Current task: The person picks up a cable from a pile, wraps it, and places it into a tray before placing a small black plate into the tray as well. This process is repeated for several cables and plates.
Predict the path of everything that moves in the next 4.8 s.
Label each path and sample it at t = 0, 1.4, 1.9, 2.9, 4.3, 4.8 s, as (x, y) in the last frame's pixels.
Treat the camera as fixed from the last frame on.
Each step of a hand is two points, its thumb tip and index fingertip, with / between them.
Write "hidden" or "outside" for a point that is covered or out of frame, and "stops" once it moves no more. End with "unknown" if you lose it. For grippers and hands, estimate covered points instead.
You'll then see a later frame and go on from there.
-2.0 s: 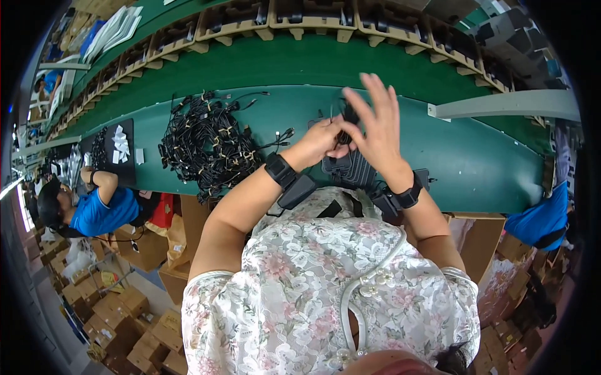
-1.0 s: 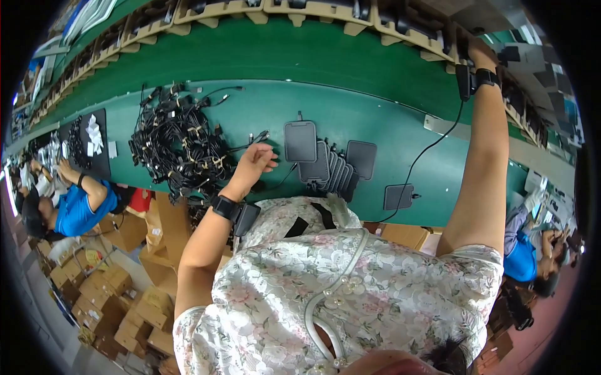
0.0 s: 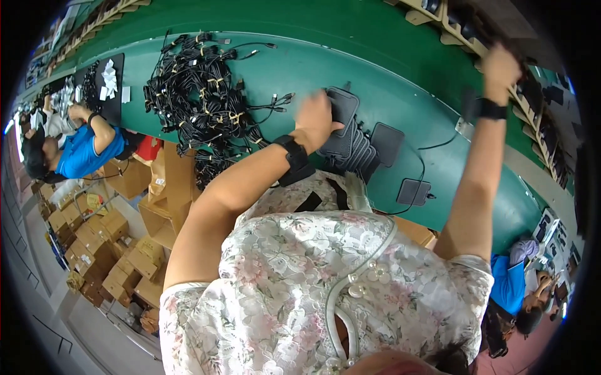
black coiled cable: hidden hidden hidden (368, 82) (504, 56) hidden
left hand: (340, 129)/(317, 98) (260, 114)/(262, 107) (261, 103)/(264, 94) (326, 113)/(323, 95) (309, 121)/(307, 105) (298, 123)/(297, 108)
right hand: (489, 49)/(497, 51) (524, 74)/(530, 77) (514, 59)/(520, 64) (378, 83)/(367, 69) (510, 51)/(509, 58) (502, 46)/(513, 45)

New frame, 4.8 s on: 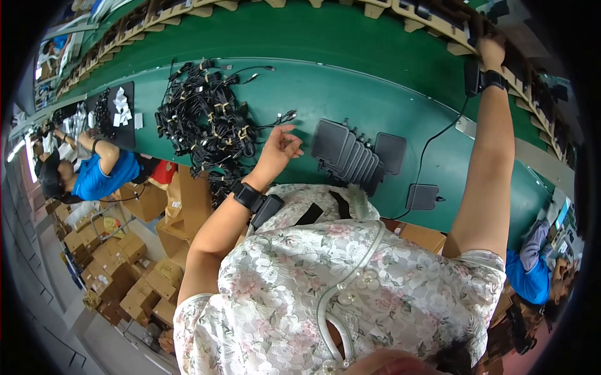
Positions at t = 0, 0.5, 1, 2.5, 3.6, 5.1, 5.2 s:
black coiled cable: hidden hidden hidden hidden (305, 118) (487, 47) (492, 47)
small black plate: (330, 141) (330, 141) (324, 140) (499, 32) hidden hidden hidden
left hand: (296, 143)/(294, 129) (302, 144)/(299, 130) (306, 148)/(299, 137) (278, 141)/(274, 137) (306, 127)/(307, 110) (318, 124)/(314, 103) (316, 127)/(312, 107)
right hand: (485, 30)/(495, 26) (489, 38)/(493, 34) (335, 125)/(335, 104) (492, 26)/(499, 24) (310, 128)/(301, 113) (471, 50)/(478, 46) (481, 46)/(491, 44)

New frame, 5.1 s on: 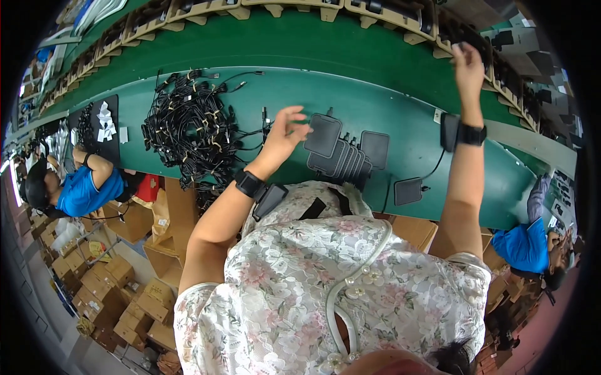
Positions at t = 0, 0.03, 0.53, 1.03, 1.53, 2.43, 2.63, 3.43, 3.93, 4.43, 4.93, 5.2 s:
black coiled cable: hidden hidden hidden hidden (264, 140) (270, 132) (272, 134) (299, 132) (335, 110) (331, 141) (442, 24) (437, 23)
small black plate: (323, 134) (323, 134) (323, 134) (323, 134) (323, 134) (432, 35) (462, 15) hidden hidden hidden hidden hidden
left hand: (308, 127)/(304, 107) (306, 131)/(301, 112) (291, 145)/(287, 131) (271, 146)/(268, 136) (261, 142)/(254, 133) (265, 145)/(265, 128) (267, 144)/(268, 128) (303, 139)/(299, 108) (330, 106)/(345, 116) (330, 132)/(333, 141) (303, 135)/(306, 133) (298, 142)/(300, 141)
right hand: (448, 49)/(455, 45) (458, 45)/(467, 42) (458, 25)/(464, 21) (453, 28)/(461, 25) (442, 31)/(444, 21) (442, 35)/(444, 39) (456, 16)/(463, 18) (312, 134)/(313, 123) (348, 113)/(347, 102) (343, 145)/(335, 127) (447, 25)/(454, 21) (438, 13)/(446, 11)

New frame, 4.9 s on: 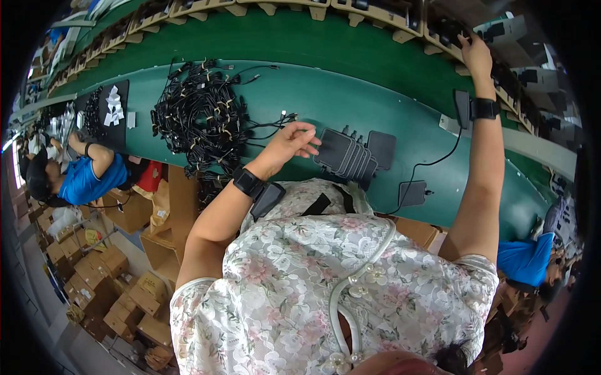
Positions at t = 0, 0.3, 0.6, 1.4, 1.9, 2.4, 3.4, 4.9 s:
small black plate: (333, 149) (333, 149) (333, 149) (333, 149) (333, 149) (333, 149) (324, 119) (466, 31)
left hand: (311, 132)/(314, 130) (305, 139)/(308, 138) (299, 147)/(302, 145) (301, 151)/(303, 149) (299, 155)/(300, 151) (282, 146)/(282, 140) (321, 142)/(322, 155) (315, 146)/(322, 148)
right hand: (459, 35)/(467, 31) (451, 22)/(459, 21) (441, 21)/(446, 24) (460, 32)/(463, 26) (462, 32)/(457, 18) (468, 30)/(469, 25) (350, 118)/(343, 113) (473, 32)/(477, 38)

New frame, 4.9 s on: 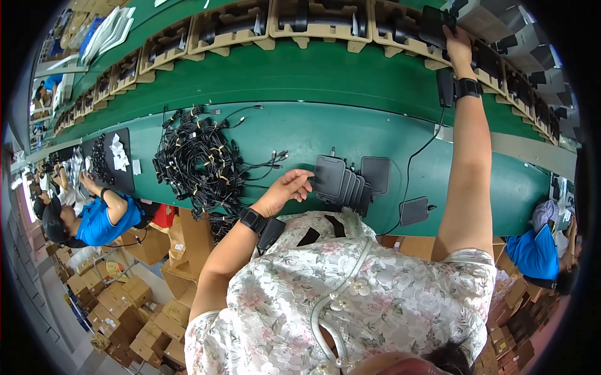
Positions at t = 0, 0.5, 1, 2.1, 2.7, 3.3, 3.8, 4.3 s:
black coiled cable: hidden hidden hidden (345, 119) (378, 100) (435, 34) hidden hidden
left hand: (304, 176)/(312, 177) (297, 178)/(302, 176) (231, 146)/(220, 142) (334, 172)/(334, 165) (299, 145)/(293, 125) (276, 183)/(269, 165) (264, 179)/(257, 164) (272, 181)/(270, 165)
right hand: (443, 24)/(449, 29) (435, 37)/(453, 31) (360, 116)/(360, 109) (359, 119)/(340, 118) (380, 107)/(382, 96) (432, 28)/(434, 28) (427, 27)/(432, 23) (434, 29)/(438, 23)

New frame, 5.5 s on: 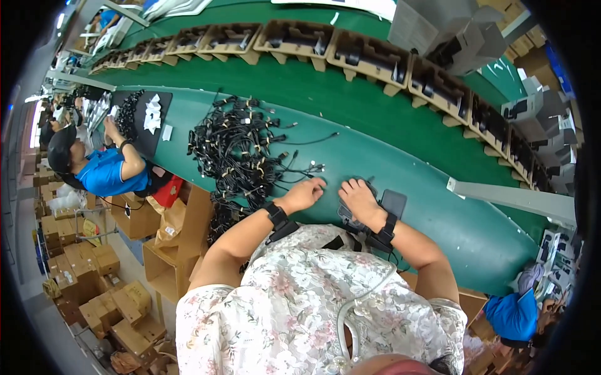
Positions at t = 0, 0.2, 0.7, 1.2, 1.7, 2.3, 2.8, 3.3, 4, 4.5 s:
small black plate: (355, 195) (362, 196) (401, 151) (470, 93) (462, 94) (462, 94) hidden hidden hidden hidden
pile of black cables: (235, 150) (235, 150) (235, 150) (235, 150) (237, 141) (264, 149) (265, 153) (270, 153) (247, 154) (244, 153)
open white product box: (446, 39) (446, 39) (446, 39) (446, 39) (446, 39) (493, 68) hidden hidden hidden hidden
left hand: (320, 193)/(323, 186) (312, 186)/(314, 176) (286, 182)/(288, 171) (235, 162)/(216, 153) (247, 162)/(230, 155) (296, 167)/(286, 150) (295, 162)/(290, 144) (312, 121)/(307, 107) (308, 168)/(310, 159) (306, 168)/(307, 161)
right hand: (354, 214)/(342, 193) (360, 207)/(356, 186) (408, 140)/(413, 138) (479, 88)/(486, 90) (482, 69)/(499, 67) (492, 62)/(500, 62) (430, 142)/(432, 136) (404, 218)/(404, 214) (384, 207)/(401, 196) (395, 210)/(401, 202)

